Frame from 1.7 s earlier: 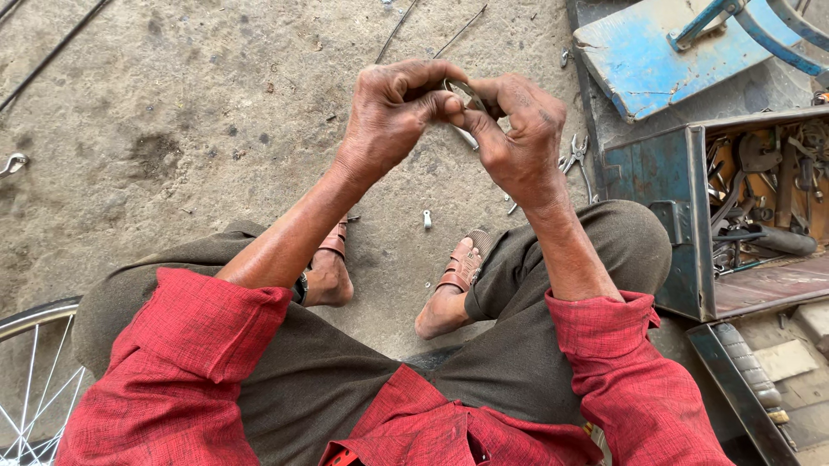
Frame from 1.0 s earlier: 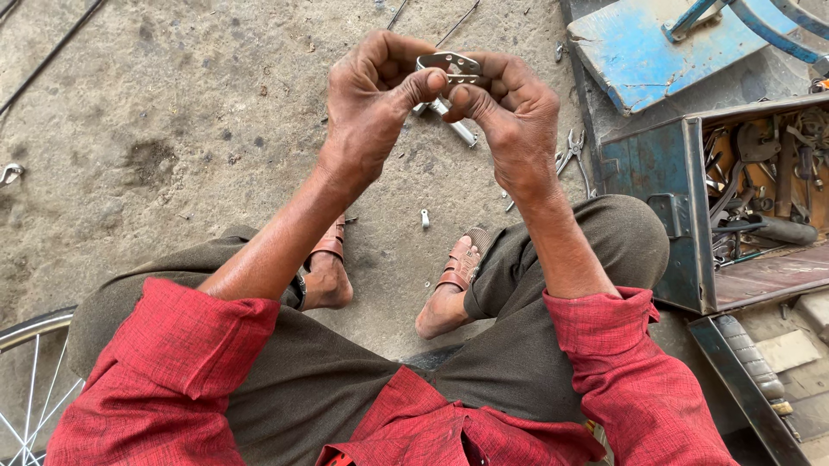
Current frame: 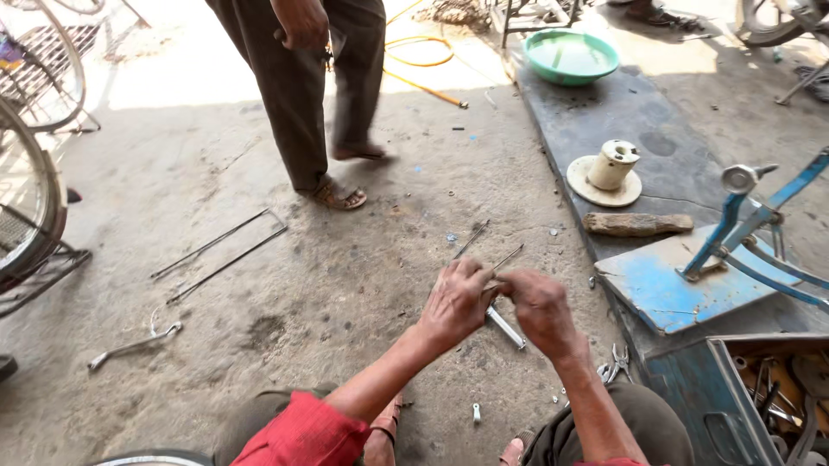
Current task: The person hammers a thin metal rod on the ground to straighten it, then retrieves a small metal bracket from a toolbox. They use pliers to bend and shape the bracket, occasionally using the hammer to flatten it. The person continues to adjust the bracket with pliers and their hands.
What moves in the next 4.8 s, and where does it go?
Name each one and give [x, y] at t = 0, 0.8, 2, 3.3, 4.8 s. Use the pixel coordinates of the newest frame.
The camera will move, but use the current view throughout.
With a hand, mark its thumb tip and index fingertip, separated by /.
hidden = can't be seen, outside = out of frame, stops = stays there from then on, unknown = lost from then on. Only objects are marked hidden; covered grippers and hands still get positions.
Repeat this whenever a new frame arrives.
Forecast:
small folded metal bracket with holes: [492, 286] [427, 317] [431, 379] [433, 385] [431, 357]
small silver metal hammer: [501, 324] [501, 324] [483, 352] [439, 371] [473, 394]
left hand: [488, 295]/[490, 281] [421, 309]/[420, 305] [428, 378]/[423, 379] [426, 383]/[422, 385] [425, 359]/[424, 352]
right hand: [506, 287]/[500, 286] [489, 299]/[488, 303] [481, 357]/[485, 355] [434, 374]/[440, 361] [473, 398]/[475, 396]

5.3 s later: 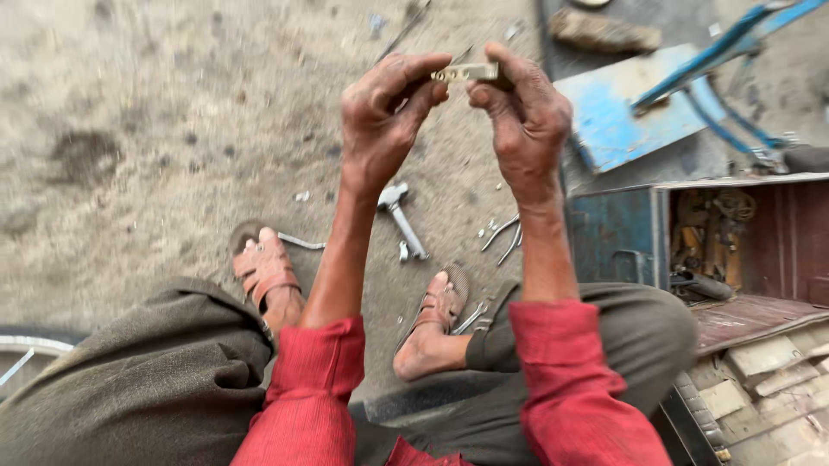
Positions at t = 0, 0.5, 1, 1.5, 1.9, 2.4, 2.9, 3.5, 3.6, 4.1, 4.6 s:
small folded metal bracket with holes: [466, 73] [671, 163] [694, 189] [603, 134] [576, 108] [555, 84] [520, 81] [499, 117] [501, 119] [505, 101] [599, 110]
left hand: [437, 90]/[437, 61] [620, 186]/[644, 133] [682, 207]/[700, 181] [585, 133]/[596, 115] [551, 128]/[555, 108] [520, 130]/[522, 115] [497, 124]/[489, 96] [495, 134]/[493, 105] [497, 142]/[495, 105] [488, 126]/[497, 84] [548, 138]/[558, 121]
right hand: [484, 91]/[495, 56] [661, 174]/[711, 149] [669, 188]/[729, 171] [602, 143]/[629, 129] [608, 105]/[607, 87] [547, 108]/[554, 49] [514, 107]/[536, 41] [505, 124]/[502, 93] [506, 124]/[506, 90] [513, 107]/[514, 86] [601, 112]/[590, 88]

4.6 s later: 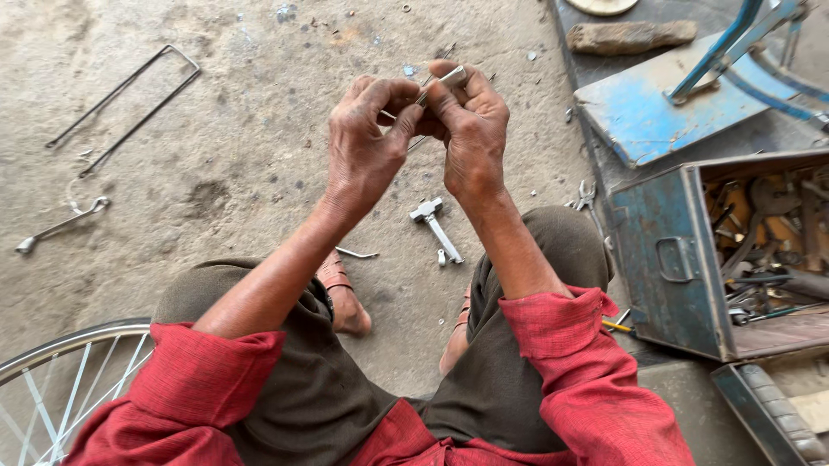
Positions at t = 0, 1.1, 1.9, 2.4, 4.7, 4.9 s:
small folded metal bracket with holes: [440, 83] [436, 90] [434, 83] [426, 100] [415, 153] [414, 148]
left hand: [415, 109]/[415, 96] [403, 86]/[416, 86] [420, 102]/[417, 87] [417, 106]/[415, 97] [404, 160]/[394, 147] [401, 165]/[397, 148]
right hand: [436, 83]/[430, 71] [471, 69]/[447, 78] [472, 81]/[455, 78] [445, 87]/[431, 74] [437, 155]/[433, 164] [421, 151]/[417, 161]

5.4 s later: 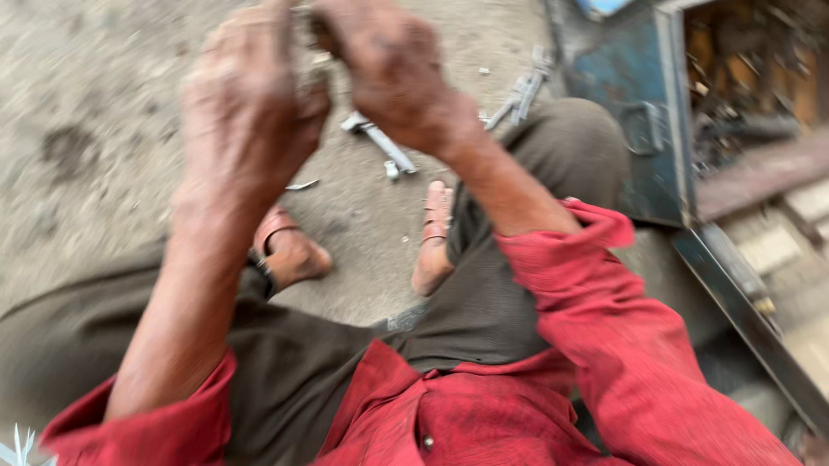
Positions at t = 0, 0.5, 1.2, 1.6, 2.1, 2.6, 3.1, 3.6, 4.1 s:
small folded metal bracket with holes: [308, 26] hidden hidden [357, 6] [348, 29] [349, 37] [348, 42] [347, 35] [328, 28]
left hand: [301, 76]/[281, 12] [302, 72]/[258, 29] [308, 1]/outside [337, 23]/outside [323, 48]/[306, 3] [322, 37]/[308, 8] [332, 59]/[317, 15] [326, 48]/outside [317, 41]/outside
right hand: [340, 40]/[323, 22] [271, 44]/outside outside [359, 25]/outside [353, 36]/outside [357, 60]/[326, 25] [349, 55]/[337, 21] [342, 42]/[332, 23] [325, 31]/[315, 25]

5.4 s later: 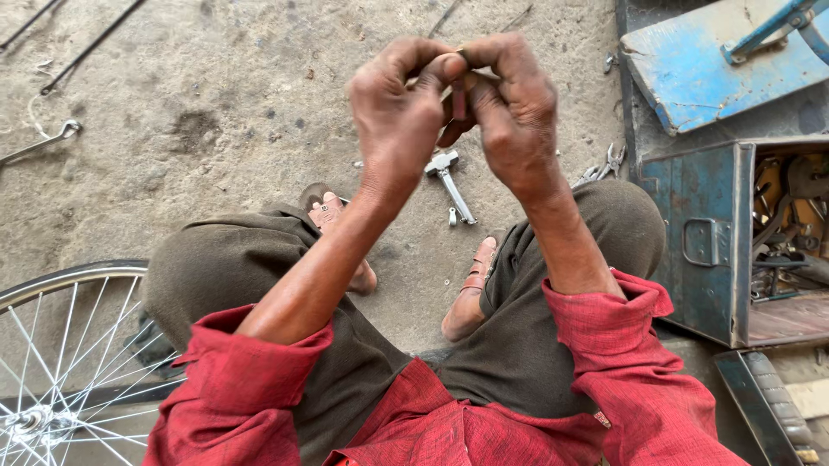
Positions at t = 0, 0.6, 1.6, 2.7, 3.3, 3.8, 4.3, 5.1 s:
small folded metal bracket with holes: [460, 93] [465, 100] [429, 64] [413, 55] [424, 49] [443, 66] [453, 96] [465, 102]
left hand: [452, 55]/[453, 59] [468, 104]/[469, 57] [432, 68]/[425, 18] [415, 53]/[417, 28] [419, 44]/[423, 22] [439, 72]/[432, 29] [436, 90]/[445, 76] [442, 101]/[446, 81]
right hand: [468, 68]/[460, 69] [477, 84]/[470, 71] [446, 97]/[440, 87] [433, 72]/[431, 82] [432, 69]/[427, 99] [447, 88]/[466, 111] [448, 103]/[469, 121] [481, 116]/[470, 97]

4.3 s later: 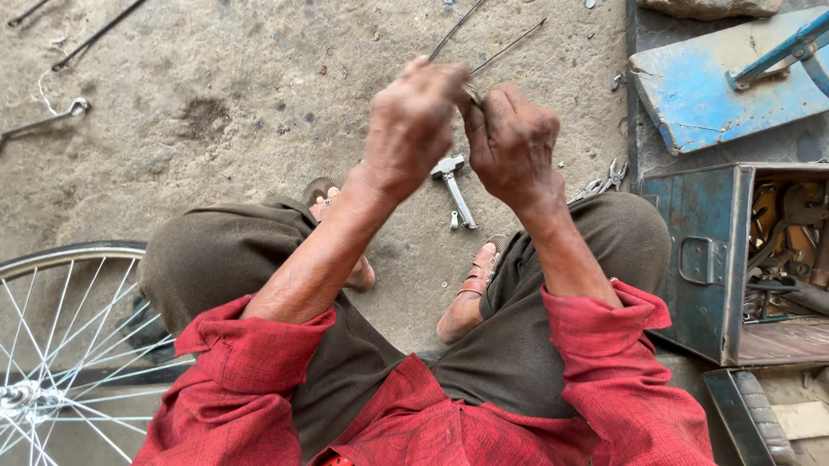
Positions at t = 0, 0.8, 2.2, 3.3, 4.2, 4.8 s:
small folded metal bracket with holes: [471, 95] [484, 101] [441, 136] [445, 163] [458, 185] [473, 149]
left hand: [455, 87]/[466, 73] [460, 99]/[466, 79] [438, 153]/[436, 142] [432, 178]/[431, 166] [445, 195]/[447, 179] [458, 167]/[452, 159]
right hand: [465, 101]/[484, 120] [500, 117]/[490, 96] [446, 149]/[441, 134] [439, 172]/[446, 159] [456, 193]/[461, 175] [471, 161]/[474, 149]

